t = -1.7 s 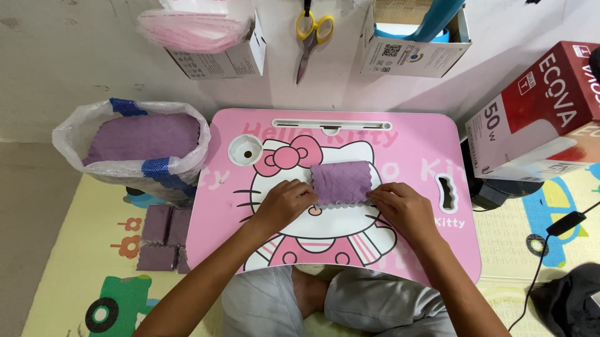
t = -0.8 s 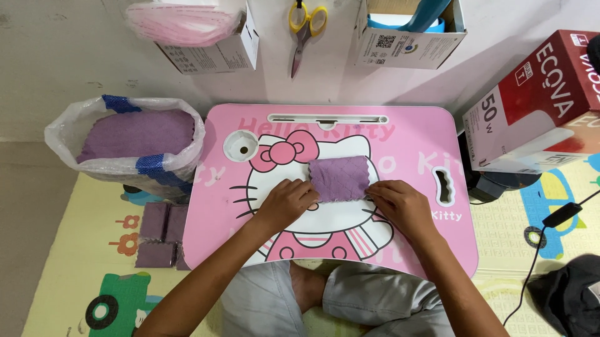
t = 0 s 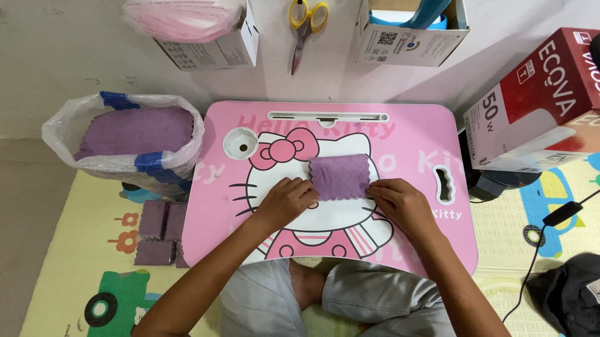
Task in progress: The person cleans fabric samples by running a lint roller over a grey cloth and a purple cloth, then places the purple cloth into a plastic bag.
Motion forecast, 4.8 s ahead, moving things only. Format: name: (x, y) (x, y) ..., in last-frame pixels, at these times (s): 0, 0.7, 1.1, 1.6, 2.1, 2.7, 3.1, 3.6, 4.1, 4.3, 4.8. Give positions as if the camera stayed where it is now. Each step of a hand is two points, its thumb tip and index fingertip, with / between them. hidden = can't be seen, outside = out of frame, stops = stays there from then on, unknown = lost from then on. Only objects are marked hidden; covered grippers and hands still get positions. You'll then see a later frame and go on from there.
folded purple cloth: (339, 177) (339, 177) (339, 176) (330, 169) (324, 172) stops
blue lint roller: (417, 16) (417, 16) (417, 16) (417, 16) (417, 16) (409, 5) outside (440, 127) (367, 203) (359, 193) (334, 154)
left hand: (317, 198)/(313, 195) (318, 200)/(313, 198) (312, 199)/(315, 197) (305, 173)/(300, 163) (315, 189)/(299, 158) (315, 186)/(300, 154) (315, 186)/(299, 157) (314, 182)/(300, 152) (308, 175)/(300, 156) (305, 173)/(298, 155) (299, 163)/(300, 154)
right hand: (377, 197)/(370, 190) (377, 197)/(370, 191) (374, 200)/(367, 194) (336, 214)/(329, 206) (368, 158)/(356, 152) outside outside (464, 174)/(484, 132) (385, 230)/(386, 214) (374, 217)/(376, 201) (350, 170)/(347, 159)

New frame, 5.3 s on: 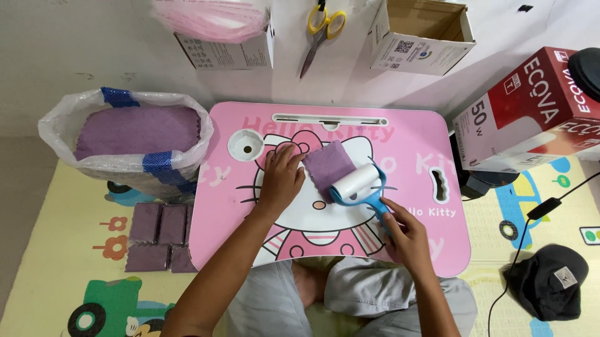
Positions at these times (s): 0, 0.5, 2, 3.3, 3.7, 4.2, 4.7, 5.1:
blue lint roller: (364, 191) (345, 164) (349, 167) (362, 185) (363, 185) (337, 168) (374, 195) (343, 153)
right hand: (387, 214)/(383, 198) (365, 182)/(361, 169) (368, 188)/(366, 174) (387, 205)/(383, 190) (395, 198)/(386, 186) (367, 178)/(358, 165) (400, 218)/(395, 202) (360, 169)/(358, 157)

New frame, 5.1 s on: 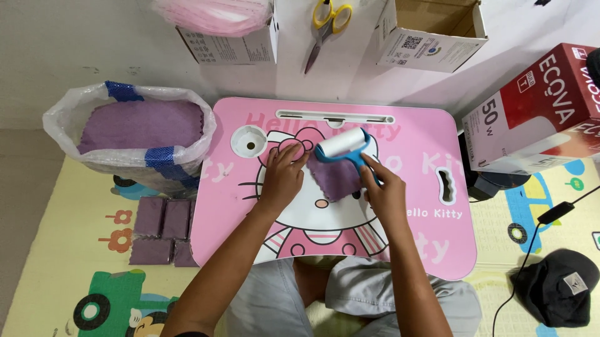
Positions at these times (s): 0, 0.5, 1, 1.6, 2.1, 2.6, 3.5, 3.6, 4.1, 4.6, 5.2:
folded purple cloth: (336, 174) (336, 174) (336, 174) (336, 174) (349, 169) (356, 176) (377, 157) (371, 156) (342, 173) stops
blue lint roller: (348, 152) (370, 188) (339, 165) (361, 182) (388, 187) (385, 122) (387, 121) (386, 122) (381, 122) (359, 140) (364, 201)
left hand: (299, 165)/(310, 152) (299, 166)/(310, 152) (299, 165)/(309, 150) (302, 169)/(314, 154) (313, 173)/(327, 160) (344, 164)/(357, 157) (352, 145)/(357, 144) (339, 154)/(340, 153) (307, 172)/(314, 160) (316, 166)/(319, 155) (314, 162)/(310, 158)
right hand: (365, 168)/(363, 156) (394, 212)/(391, 195) (368, 178)/(359, 166) (389, 203)/(382, 187) (418, 209)/(411, 192) (404, 143)/(400, 130) (406, 144)/(403, 130) (405, 145)/(403, 130) (401, 146)/(399, 131) (386, 158)/(382, 144) (384, 228)/(383, 211)

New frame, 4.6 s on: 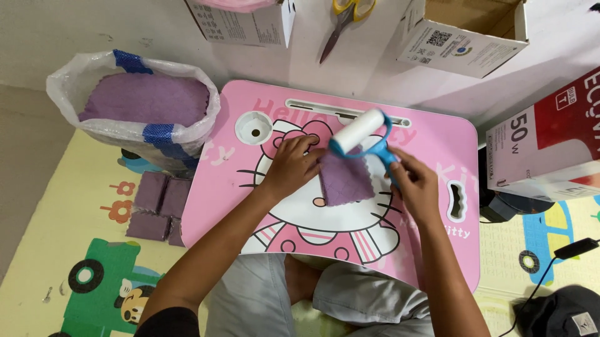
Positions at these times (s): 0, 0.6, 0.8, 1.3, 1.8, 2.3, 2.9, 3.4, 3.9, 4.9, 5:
blue lint roller: (367, 141) (364, 205) (351, 184) (349, 182) (348, 176) (348, 183) (350, 174) (357, 194) (339, 165) (352, 148) (352, 145)
left hand: (319, 162)/(325, 151) (318, 159)/(315, 154) (307, 153)/(315, 153) (303, 151)/(316, 148) (304, 152)/(314, 153) (302, 151)/(315, 147) (304, 153)/(315, 153) (307, 152)/(317, 153) (304, 146)/(318, 144) (305, 154)/(315, 157) (304, 154)/(315, 156)
right hand: (394, 163)/(392, 148) (381, 237)/(383, 219) (367, 217)/(371, 199) (362, 217)/(368, 200) (359, 207)/(366, 190) (358, 216)/(365, 198) (353, 204)/(353, 184) (365, 230)/(360, 212) (360, 189)/(348, 174) (354, 177)/(352, 157) (353, 177)/(351, 155)

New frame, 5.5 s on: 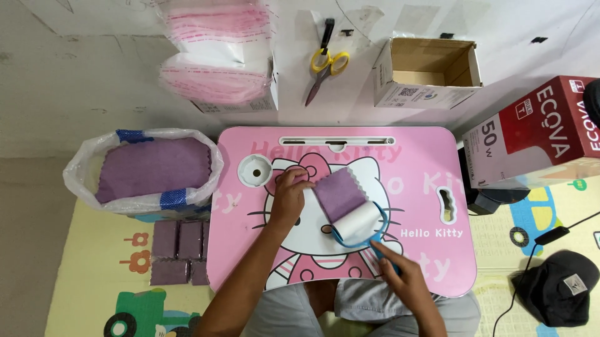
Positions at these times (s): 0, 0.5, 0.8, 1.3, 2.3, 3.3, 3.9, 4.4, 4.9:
blue lint roller: (364, 230) (344, 204) (360, 232) (347, 178) (336, 198) (350, 183) (368, 233) (343, 195) (366, 240)
right hand: (380, 261)/(373, 242) (361, 234)/(354, 216) (371, 267)/(365, 245) (347, 207)/(346, 187) (358, 221)/(345, 205) (353, 210)/(352, 192) (387, 265)/(377, 244) (362, 220)/(350, 205) (382, 271)/(374, 252)

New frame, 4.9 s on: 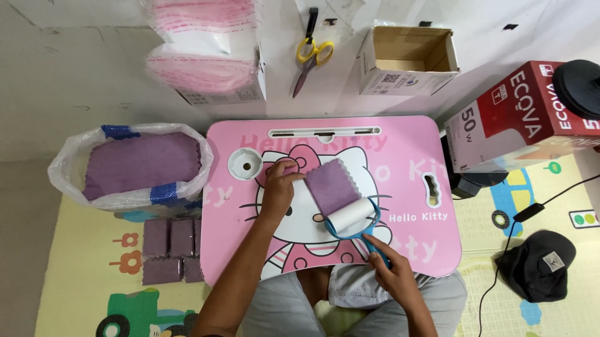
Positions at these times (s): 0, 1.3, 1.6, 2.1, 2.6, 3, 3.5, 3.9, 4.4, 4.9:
blue lint roller: (355, 225) (423, 8) outside (422, 22) (429, 15) (406, 48) (404, 55) (401, 55) (427, 47) (427, 47)
left hand: (292, 181)/(305, 177) (295, 175)/(308, 172) (297, 175)/(308, 173) (297, 175)/(308, 173) (297, 177)/(307, 175) (295, 175)/(311, 175) (299, 177)/(308, 176) (306, 179)/(305, 164) (317, 176)/(304, 164) (313, 175)/(308, 168)
right hand: (372, 253)/(364, 236) outside/(482, 3) outside (480, 9)/(478, 11) outside/(492, 0) (457, 35)/(443, 41) (447, 48)/(432, 46) (436, 54)/(411, 47) (354, 139)/(348, 137) (347, 173)/(343, 146)

